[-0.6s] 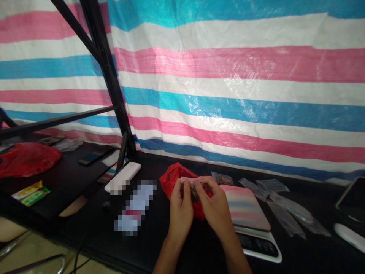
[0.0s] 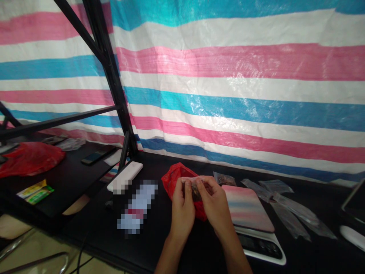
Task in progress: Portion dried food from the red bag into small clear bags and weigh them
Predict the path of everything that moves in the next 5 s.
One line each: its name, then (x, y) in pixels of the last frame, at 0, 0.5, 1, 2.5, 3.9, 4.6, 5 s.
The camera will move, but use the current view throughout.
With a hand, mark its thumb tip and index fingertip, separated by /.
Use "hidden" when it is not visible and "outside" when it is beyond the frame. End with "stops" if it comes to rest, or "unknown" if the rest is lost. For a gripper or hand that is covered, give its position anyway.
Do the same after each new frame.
small clear bag of dried food: (194, 189) (193, 188) (193, 187) (221, 179) (219, 175) stops
small clear zip bag: (257, 189) (257, 189) (257, 189) (257, 189) (257, 178) (164, 187) (173, 192)
left hand: (190, 179)/(194, 183) (190, 178)/(194, 184) (192, 179)/(194, 182) (180, 182)/(185, 180) (185, 183)/(189, 184) (171, 176)/(168, 178) (179, 191)/(174, 190)
right hand: (197, 179)/(193, 181) (196, 179)/(193, 181) (195, 179)/(192, 182) (224, 176)/(223, 176) (262, 182)/(255, 178) (198, 186)/(193, 181) (199, 199)/(192, 193)

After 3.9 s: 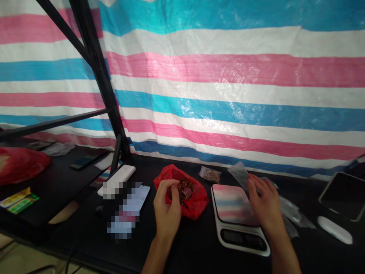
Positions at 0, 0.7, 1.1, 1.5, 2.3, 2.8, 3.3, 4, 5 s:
small clear zip bag: (242, 176) (154, 189) (164, 193) (166, 193) (171, 193) (183, 197) (182, 196) (168, 193) (165, 190)
small clear scoop cup: (186, 194) (186, 194) (190, 197) (190, 193) (187, 186) (187, 192) (185, 192) (185, 182) (188, 184)
left hand: (176, 184)/(179, 184) (162, 177)/(159, 180) (171, 192)/(167, 191) (175, 196)/(172, 192) (169, 192)/(173, 185) (183, 198)/(184, 192) (184, 195)/(185, 187) (177, 188)/(174, 186) (175, 182)/(171, 183)
right hand: (248, 180)/(243, 176) (188, 186)/(184, 182) (191, 200)/(184, 193) (193, 198)/(183, 187) (189, 189)/(186, 180) (192, 199)/(180, 183) (187, 191)/(182, 180) (191, 185)/(183, 174) (195, 189)/(187, 178)

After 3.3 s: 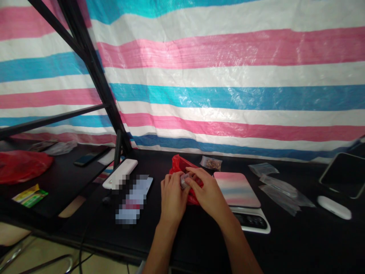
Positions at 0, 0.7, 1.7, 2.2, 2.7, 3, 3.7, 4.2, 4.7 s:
small clear zip bag: (184, 183) (172, 180) (168, 178) (176, 180) (175, 180) (175, 180) (181, 175) (213, 169) (161, 177)
small clear scoop cup: (186, 179) (186, 170) (189, 172) (182, 174) (180, 174) (178, 173) hidden hidden (190, 178)
left hand: (186, 183)/(186, 175) (178, 176)/(175, 175) (177, 171)/(173, 173) (183, 180)/(179, 175) (183, 179)/(178, 173) (181, 179)/(177, 173) (169, 165)/(178, 167) (193, 170)/(191, 163) (168, 170)/(162, 173)
right hand: (188, 178)/(183, 169) (192, 173)/(184, 163) (196, 177)/(188, 167) (190, 177)/(176, 169) (190, 176)/(177, 167) (189, 178)/(173, 168) (179, 184)/(176, 169) (215, 172)/(211, 165) (187, 179)/(187, 173)

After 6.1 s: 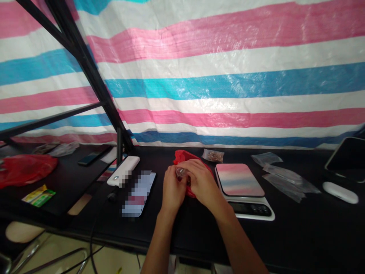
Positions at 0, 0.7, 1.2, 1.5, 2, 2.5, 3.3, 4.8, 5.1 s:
small clear zip bag: (180, 174) (174, 175) (172, 174) (174, 175) (175, 177) (173, 176) (171, 172) (179, 174) (170, 169)
small clear scoop cup: (183, 171) (191, 173) (193, 169) (189, 165) (180, 169) (195, 171) (193, 170) (182, 167) (192, 161)
left hand: (183, 173)/(183, 170) (186, 170)/(183, 170) (185, 169)/(180, 171) (182, 172)/(179, 173) (182, 174)/(180, 172) (182, 177)/(182, 175) (182, 174)/(181, 173) (187, 172)/(187, 170) (177, 164)/(175, 165)
right hand: (189, 172)/(173, 168) (195, 175)/(185, 165) (196, 174)/(188, 163) (195, 169)/(188, 159) (185, 175)/(169, 171) (200, 173)/(189, 168) (197, 173)/(190, 166) (193, 172)/(180, 164) (197, 164)/(192, 157)

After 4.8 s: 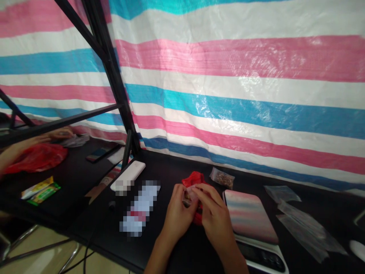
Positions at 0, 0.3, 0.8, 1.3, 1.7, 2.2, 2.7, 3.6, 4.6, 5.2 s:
small clear zip bag: (186, 199) (178, 192) (180, 197) (198, 203) (213, 201) (209, 195) (250, 204) (255, 217) (218, 202) (231, 200)
small clear scoop cup: (190, 190) (202, 185) (196, 190) stops
left hand: (195, 196)/(195, 194) (186, 186)/(183, 186) (190, 195)/(186, 190) (206, 204)/(195, 189) (208, 199)/(211, 196) (209, 203)/(202, 188) (214, 208)/(218, 191) (218, 203)/(226, 196) (177, 189)/(177, 189) (171, 192)/(173, 191)
right hand: (202, 199)/(189, 188) (207, 190)/(202, 180) (185, 211)/(183, 193) (203, 210)/(200, 203) (218, 197)/(212, 192) (215, 201)/(211, 189) (244, 201)/(240, 193) (289, 209)/(279, 204) (216, 203)/(209, 191) (229, 202)/(225, 191)

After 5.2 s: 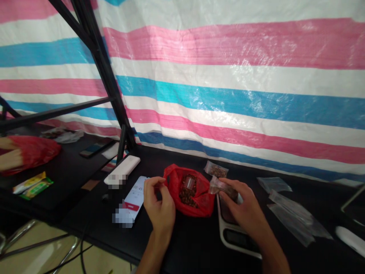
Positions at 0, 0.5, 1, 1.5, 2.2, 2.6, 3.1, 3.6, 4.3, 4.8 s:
small clear zip bag: (223, 190) (238, 203) (238, 203) (238, 200) (198, 193) (198, 194) (207, 197) (208, 197) (199, 198) (245, 175)
left hand: (163, 183)/(165, 182) (170, 185)/(175, 184) (187, 196)/(194, 199) (196, 201)/(204, 201) (190, 185)/(197, 182) (193, 185)/(200, 189) (201, 185)/(206, 189) (202, 186)/(207, 189) (196, 188)/(198, 194) (180, 183)/(182, 179)
right hand: (221, 192)/(218, 182) (252, 194)/(250, 183) (256, 199)/(251, 190) (238, 199)/(238, 193) (206, 187)/(203, 186) (207, 188)/(204, 187) (212, 189)/(210, 194) (212, 191)/(211, 195) (199, 192)/(198, 196) (241, 172)/(241, 171)

